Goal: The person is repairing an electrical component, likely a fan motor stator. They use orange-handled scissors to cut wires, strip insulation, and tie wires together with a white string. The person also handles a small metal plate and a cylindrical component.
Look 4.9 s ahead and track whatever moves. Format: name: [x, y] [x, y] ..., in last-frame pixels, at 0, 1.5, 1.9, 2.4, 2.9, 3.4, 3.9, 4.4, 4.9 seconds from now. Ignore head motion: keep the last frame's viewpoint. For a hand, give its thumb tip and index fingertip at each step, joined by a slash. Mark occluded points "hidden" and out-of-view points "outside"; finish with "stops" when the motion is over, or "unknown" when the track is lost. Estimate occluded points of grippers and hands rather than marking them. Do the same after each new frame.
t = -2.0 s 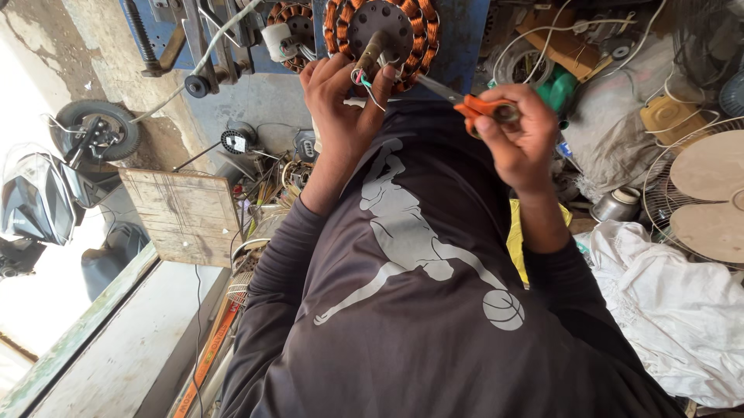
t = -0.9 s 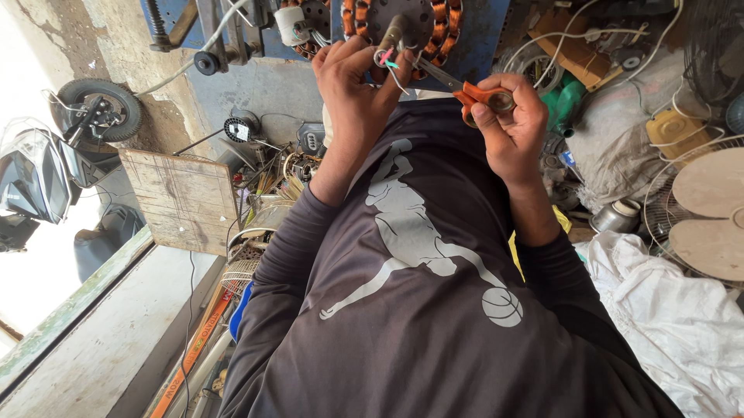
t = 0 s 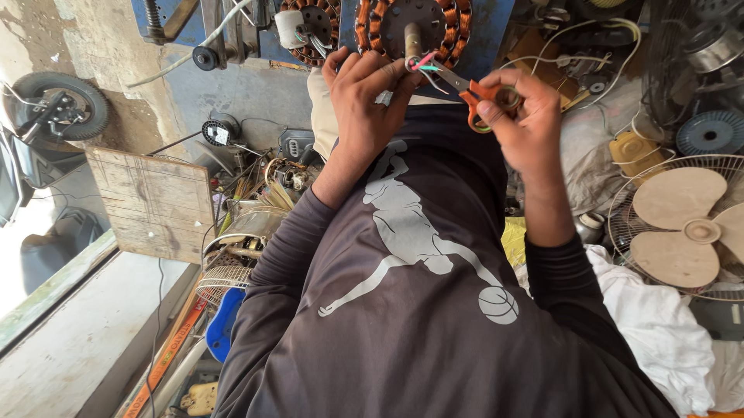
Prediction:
orange-handled scissors: [472, 93] [503, 45] [500, 45] [496, 44] stops
copper-wound fan stator with shaft: [413, 26] [416, 33] [412, 31] [412, 34] [421, 33] [433, 68] [418, 77] [424, 80] [462, 57]
short white wire offcut: [434, 84] hidden hidden [498, 142] stops
left hand: [417, 73]/[410, 63] [407, 76]/[407, 67] [405, 74]/[400, 71] [404, 75]/[403, 68] [435, 76]/[435, 25] [453, 104]/[463, 54] [443, 125]/[459, 62] outside [398, 42]/outside
right hand: [475, 101]/[480, 84] [496, 61]/[515, 44] [452, 64]/[453, 54] [458, 53]/[448, 49] [491, 84]/[495, 75] [422, 96]/[447, 81] [428, 100]/[433, 95] [435, 132]/[434, 137] [481, 67]/[488, 92]

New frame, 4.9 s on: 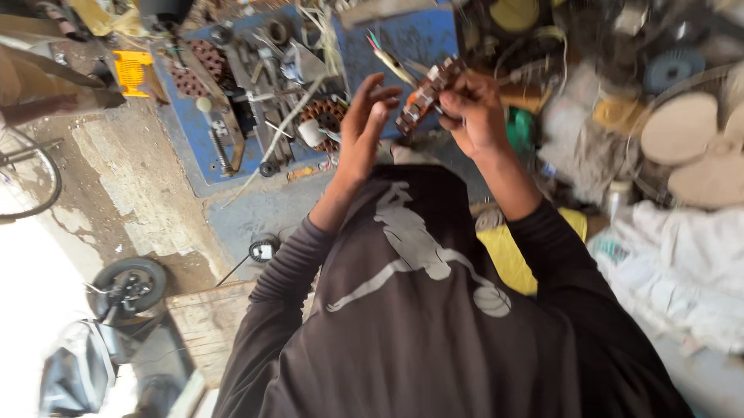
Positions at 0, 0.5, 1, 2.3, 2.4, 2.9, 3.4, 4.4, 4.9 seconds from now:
copper-wound fan stator with shaft: [429, 95] [603, 177] [611, 191] [609, 150] [613, 141] [664, 95] [639, 94] [497, 136] [505, 121]
black plastic spool: hidden hidden hidden outside outside outside [373, 45] [430, 65] [430, 65]
left hand: [382, 107]/[379, 76] [449, 185]/[448, 176] [614, 1]/[615, 7] outside outside outside [370, 79]/[364, 71] [516, 183]/[488, 137] [549, 164]/[510, 122]
right hand: [445, 94]/[460, 107] [630, 197]/[634, 191] [628, 206]/[627, 213] [609, 166]/[615, 173] [619, 160]/[624, 169] [671, 101]/[674, 110] [677, 103]/[675, 107] [522, 120]/[547, 126] [518, 88]/[543, 92]

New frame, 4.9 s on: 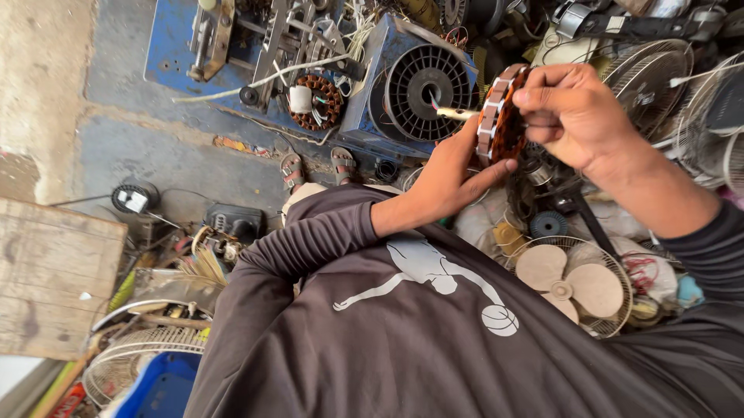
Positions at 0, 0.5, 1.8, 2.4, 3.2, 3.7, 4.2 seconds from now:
copper-wound fan stator with shaft: [501, 116] [480, 96] [434, 76] [442, 46] [450, 19] [444, 57] [431, 74]
left hand: [514, 167]/[503, 120] [477, 126]/[460, 85] [432, 42]/[434, 20] [426, 30]/[428, 23] [443, 5]/outside [440, 36]/[437, 20] [439, 60]/[433, 38]
right hand: [525, 95]/[541, 107] [485, 62]/[501, 68] [433, 41]/[441, 53] [455, 20]/[459, 24] [464, 34]/[471, 22] [450, 23]/[456, 18] [437, 45]/[437, 51]

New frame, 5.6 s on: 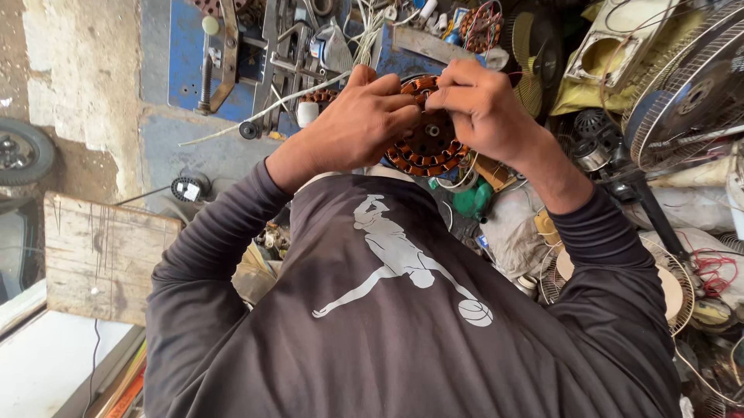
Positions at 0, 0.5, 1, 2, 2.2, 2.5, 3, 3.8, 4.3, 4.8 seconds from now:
left hand: [401, 135]/[397, 128] [406, 120]/[402, 115] [417, 82]/[410, 31] [425, 104]/[415, 57] [425, 101]/[418, 54] [429, 104]/[425, 57] [428, 107]/[425, 62] [430, 105]/[426, 63] [440, 105]/[434, 62] [451, 85]/[453, 77]
right hand: [452, 101]/[431, 102] [446, 99]/[429, 98] [454, 108]/[433, 99] [438, 14]/[445, 20] [478, 45]/[485, 58] [463, 77]/[465, 74] [447, 76]/[443, 61] [455, 87]/[457, 75] [455, 82]/[454, 87] [457, 81]/[466, 85]

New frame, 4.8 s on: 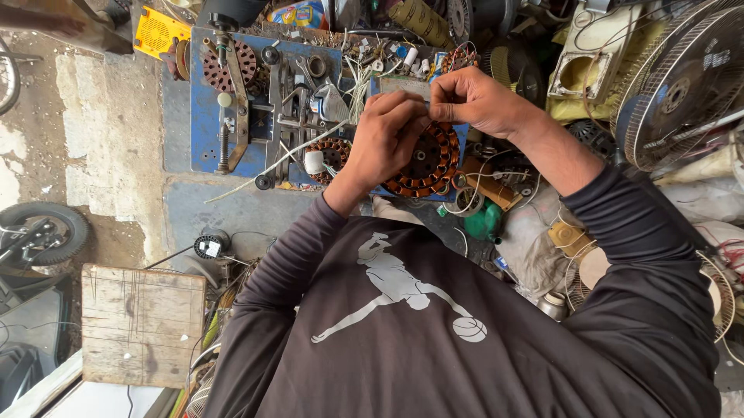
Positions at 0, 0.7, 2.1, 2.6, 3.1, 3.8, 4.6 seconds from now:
copper-wound fan stator with shaft: [418, 152] [424, 152] [417, 169] [426, 155] [450, 175] [452, 172] [418, 171]
small dark motor part with wires: hidden hidden hidden hidden hidden [474, 188] [504, 218]
left hand: [425, 120]/[425, 112] [405, 161]/[413, 154] [408, 212]/[401, 129] [376, 184]/[450, 114] [432, 160]/[446, 145] [438, 169]/[440, 158] [403, 174]/[410, 164]
right hand: [432, 115]/[442, 117] [449, 122]/[461, 125] [460, 181]/[467, 144] [483, 197]/[504, 163] [461, 170]/[472, 155] [462, 176]/[476, 164] [496, 226]/[510, 223]

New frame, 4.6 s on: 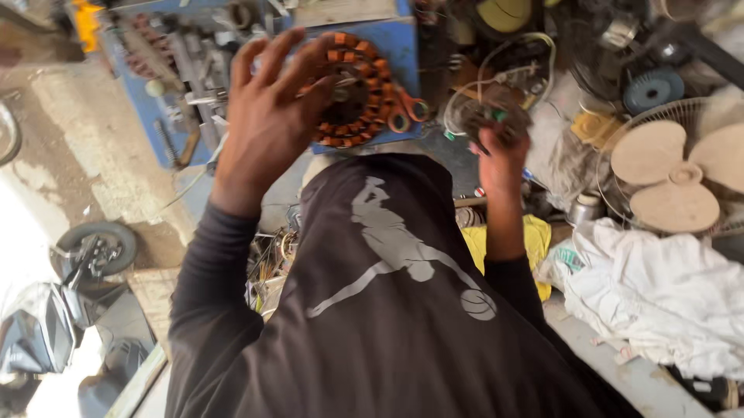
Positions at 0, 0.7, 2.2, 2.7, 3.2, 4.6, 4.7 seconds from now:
copper-wound fan stator with shaft: [341, 93] [356, 71] [304, 78] [298, 76] [299, 74] [299, 78] [301, 79]
black plastic spool: hidden [383, 81] [280, 50] stops
square slotted metal stator core: hidden hidden [345, 56] [339, 64] [356, 73] [344, 59] [347, 54]
small dark motor part with wires: [493, 116] [463, 88] hidden hidden hidden hidden hidden
left hand: [323, 102]/[328, 87] [343, 69]/[332, 75] [309, 94]/[302, 86] [304, 92]/[292, 83] stops
right hand: [485, 130]/[502, 120] [449, 90]/[473, 46] [341, 81]/[376, 32] [333, 86]/[379, 51] [331, 91]/[386, 62] [339, 84]/[378, 35] [342, 82]/[386, 33]

